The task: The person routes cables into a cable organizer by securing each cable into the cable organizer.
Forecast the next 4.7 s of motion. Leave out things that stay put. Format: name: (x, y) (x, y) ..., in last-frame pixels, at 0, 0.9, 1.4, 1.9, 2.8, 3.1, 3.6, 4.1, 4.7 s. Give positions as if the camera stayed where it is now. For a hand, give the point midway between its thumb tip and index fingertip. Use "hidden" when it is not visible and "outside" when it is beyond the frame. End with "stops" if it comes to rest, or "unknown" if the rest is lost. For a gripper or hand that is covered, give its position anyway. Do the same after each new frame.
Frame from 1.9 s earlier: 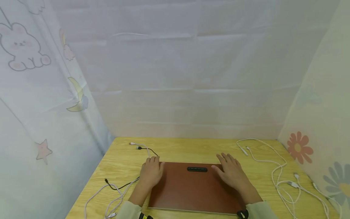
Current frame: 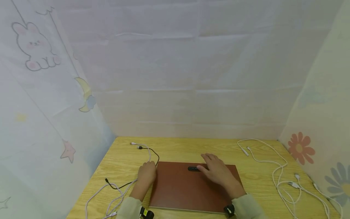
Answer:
black USB cable: (155, 164) (154, 160) (151, 157) (142, 150) (148, 151) (147, 149) (152, 154) (159, 157) (167, 166)
left hand: (157, 170) (156, 162) (157, 156) (147, 148) (154, 151) (153, 148) (158, 155) (164, 159) (169, 170)
right hand: (204, 161) (194, 163) (188, 164) (179, 163) (176, 160) (175, 159) (175, 158) (173, 151) (185, 142)

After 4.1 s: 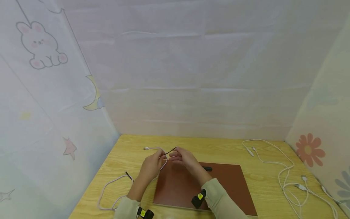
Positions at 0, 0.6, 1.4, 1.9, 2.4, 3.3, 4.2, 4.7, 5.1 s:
black USB cable: (164, 155) (171, 165) (173, 175) (179, 175) (182, 178) (190, 182) (191, 184) stops
left hand: (168, 157) (173, 168) (174, 181) (180, 180) (183, 184) (189, 192) (190, 196) (191, 200) (192, 201)
right hand: (177, 150) (189, 141) (195, 137) (196, 138) (196, 141) (196, 147) (197, 153) (196, 156) (196, 158)

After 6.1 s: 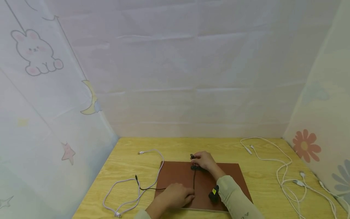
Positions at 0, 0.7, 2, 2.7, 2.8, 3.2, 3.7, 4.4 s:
black USB cable: (194, 189) (193, 187) (192, 188) (192, 189) (192, 189) (193, 191) (191, 195) (179, 203)
left hand: (196, 202) (196, 202) (194, 203) (194, 203) (194, 203) (192, 202) (192, 195) (174, 168)

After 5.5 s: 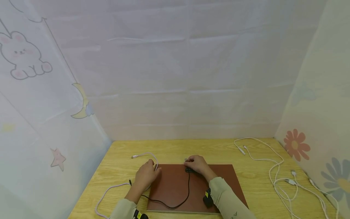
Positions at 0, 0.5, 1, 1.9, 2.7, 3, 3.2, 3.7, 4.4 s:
black USB cable: (173, 207) (173, 207) (173, 208) (171, 207) (168, 201) stops
pale lilac USB cable: (153, 170) (154, 169) (155, 168) (151, 163) (148, 159) (148, 157) (149, 157) (150, 159) (152, 166)
left hand: (161, 168) (161, 170) (161, 170) (157, 163) (156, 155) (157, 153) (158, 154) (160, 156) (162, 161)
right hand: (189, 165) (189, 165) (189, 165) (189, 165) (189, 165) (189, 165) (189, 165) (189, 166) (187, 158)

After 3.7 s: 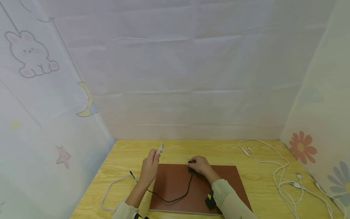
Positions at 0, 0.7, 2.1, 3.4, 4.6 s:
black USB cable: (172, 201) (171, 199) (190, 190) stops
pale lilac USB cable: (155, 158) (158, 162) (178, 181) (188, 195) (193, 198)
left hand: (163, 155) (165, 161) (183, 185) (189, 202) (195, 208)
right hand: (192, 166) (191, 158) (184, 154) (193, 154) (197, 161)

